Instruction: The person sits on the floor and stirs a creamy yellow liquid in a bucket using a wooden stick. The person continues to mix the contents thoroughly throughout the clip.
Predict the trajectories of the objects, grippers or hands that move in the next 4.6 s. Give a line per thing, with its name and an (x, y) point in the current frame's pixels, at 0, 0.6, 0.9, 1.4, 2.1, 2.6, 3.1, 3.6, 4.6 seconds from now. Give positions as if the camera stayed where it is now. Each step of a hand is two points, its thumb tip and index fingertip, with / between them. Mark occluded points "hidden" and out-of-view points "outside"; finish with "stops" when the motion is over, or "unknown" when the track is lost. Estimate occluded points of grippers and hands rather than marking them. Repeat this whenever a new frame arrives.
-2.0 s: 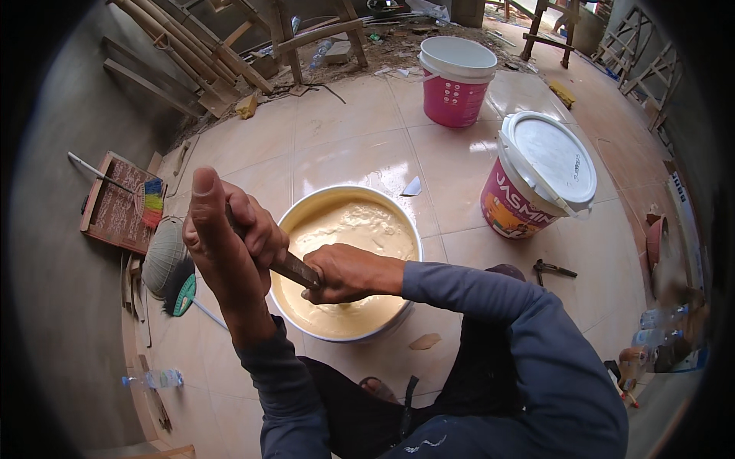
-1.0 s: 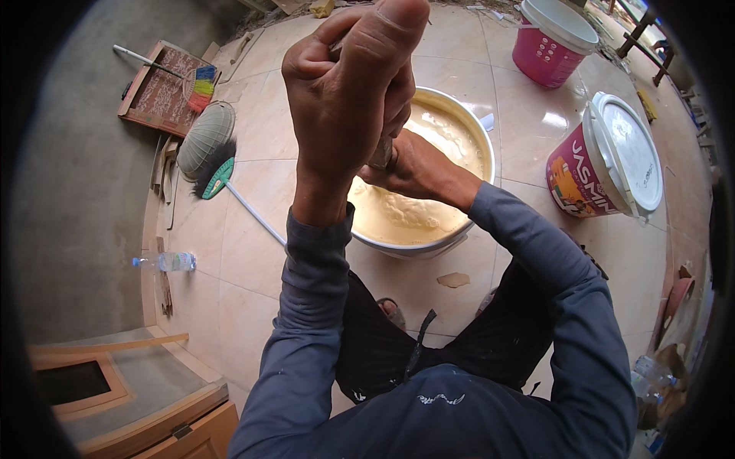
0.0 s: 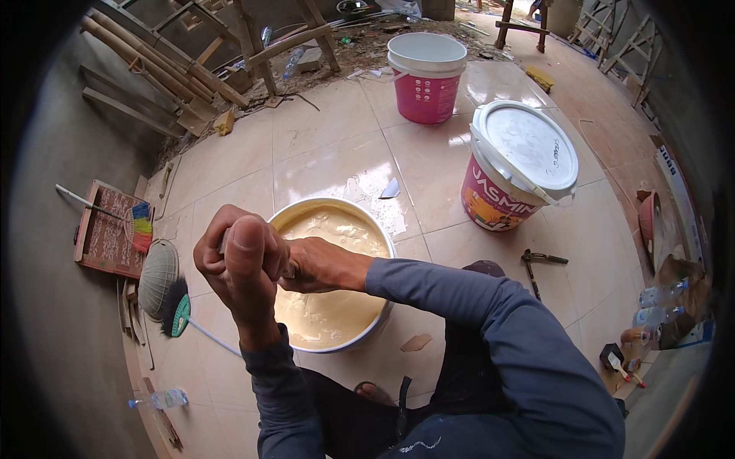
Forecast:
wooden stirring stick: (288, 270) (278, 296) (282, 269) (275, 281) (286, 254) (276, 280) (290, 266) (275, 256) (285, 257)
left hand: (234, 213)/(255, 245) (161, 218)/(204, 257) (220, 224)/(240, 254) (148, 215)/(193, 245) (163, 222)/(215, 241) (184, 209)/(227, 242) (162, 194)/(227, 218) (170, 174)/(227, 214) (162, 190)/(229, 223)
right hand: (284, 277)/(284, 271) (297, 306)/(300, 300) (284, 274)/(275, 268) (302, 291)/(305, 287) (302, 258)/(301, 250) (283, 288)/(286, 277) (313, 273)/(322, 263) (286, 263)/(296, 254) (303, 256)/(312, 247)

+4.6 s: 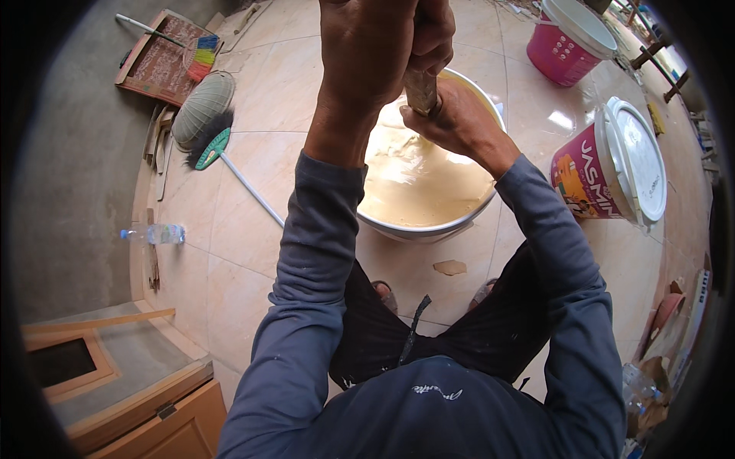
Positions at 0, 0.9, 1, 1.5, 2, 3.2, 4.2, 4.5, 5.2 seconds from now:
wooden stirring stick: (421, 94) (471, 32) (473, 40) (411, 90) (445, 62) (405, 72) (397, 76) (368, 102) (422, 71)
right hand: (411, 115)/(423, 112) (419, 64)/(433, 67) (430, 76)/(441, 73) (392, 147)/(413, 117) (424, 99)/(439, 78) (396, 118)/(413, 92) (393, 119)/(407, 95) (361, 155)/(377, 123) (400, 108)/(417, 87)

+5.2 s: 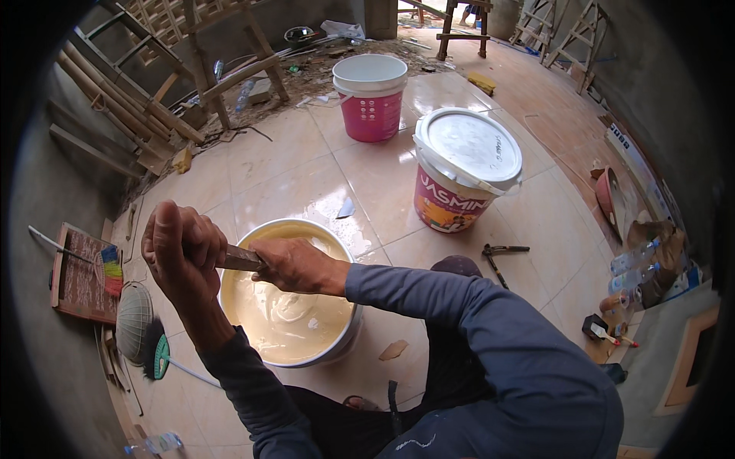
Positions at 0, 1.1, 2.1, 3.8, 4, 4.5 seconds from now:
wooden stirring stick: (243, 259) (242, 269) (229, 267) (214, 291) (223, 272) (238, 310)
left hand: (156, 205)/(186, 240) (126, 242)/(186, 243) (140, 197)/(174, 226) (128, 207)/(153, 245) (124, 216)/(156, 246) (160, 172)/(190, 221)
right hand: (257, 280)/(258, 258) (254, 288)/(253, 264) (249, 283)/(246, 257) (237, 301)/(240, 284) (251, 281)/(252, 264) (256, 324)/(252, 306)

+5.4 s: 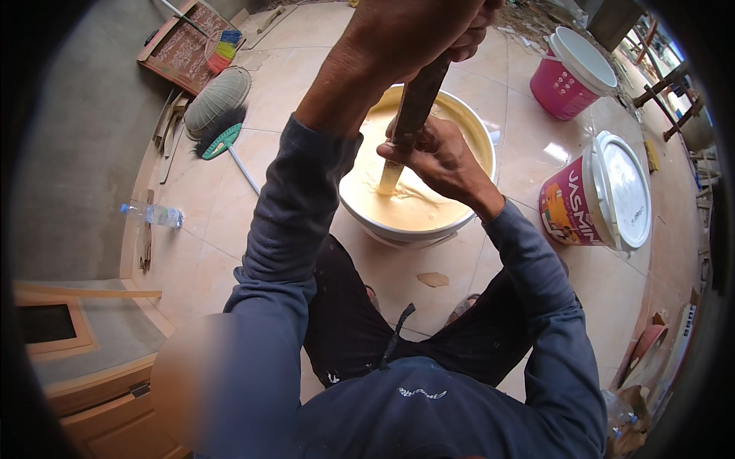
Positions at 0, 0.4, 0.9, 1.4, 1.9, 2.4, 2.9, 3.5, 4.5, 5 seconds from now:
wooden stirring stick: (416, 109) (442, 73) (441, 96) (443, 42) (449, 87) (470, 59) (451, 84) (472, 56) (470, 68) (459, 79)
right hand: (383, 152)/(393, 141) (399, 102)/(412, 87) (416, 129)/(423, 121) (423, 68)/(435, 53) (423, 121)/(429, 113) (407, 92)/(419, 76) (423, 114)/(430, 107) (413, 88)/(426, 75) (406, 99)/(424, 81) (433, 110)/(446, 102)

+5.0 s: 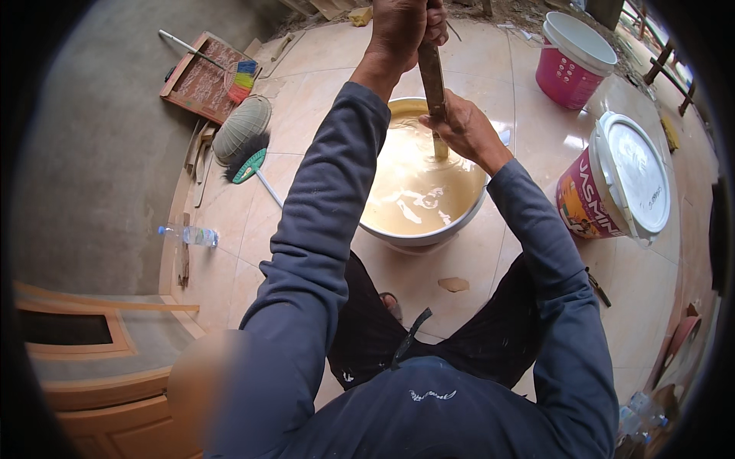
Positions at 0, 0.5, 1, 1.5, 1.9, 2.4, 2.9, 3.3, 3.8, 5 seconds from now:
wooden stirring stick: (433, 86) (389, 109) (429, 87) (414, 101) (432, 82) (419, 98) (421, 79) (429, 88) (412, 97) (406, 98)
left hand: outside outside outside/(430, 11) outside/(431, 18) outside/(458, 8) outside/(421, 22) outside outside/(431, 10) outside outside
right hand: (422, 119)/(435, 109) (377, 149)/(388, 124) (414, 111)/(430, 97) (393, 133)/(401, 114) (410, 105)/(422, 92) (405, 128)/(417, 113) (391, 110)/(406, 86) (412, 113)/(435, 104) (377, 129)/(395, 97) (375, 128)/(390, 98)

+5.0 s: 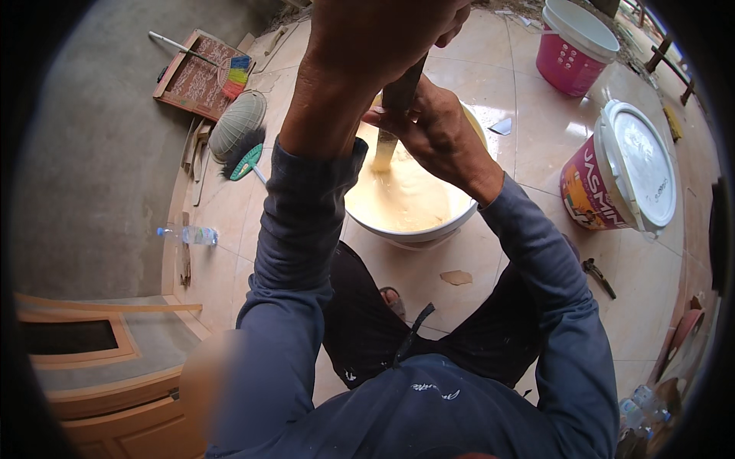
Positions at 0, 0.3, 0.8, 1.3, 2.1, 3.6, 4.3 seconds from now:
wooden stirring stick: (400, 90) (418, 66) (406, 91) (367, 102) (394, 101) (401, 91) (390, 116)
left hand: outside outside outside outside/(319, 34) outside/(387, 9) outside/(375, 20) outside/(376, 28)
right hand: (368, 122)/(384, 89) (393, 93)/(409, 73) (390, 123)/(410, 102) (368, 126)/(384, 105) (377, 138)/(398, 110) (386, 120)/(402, 95) (383, 150)/(401, 126)

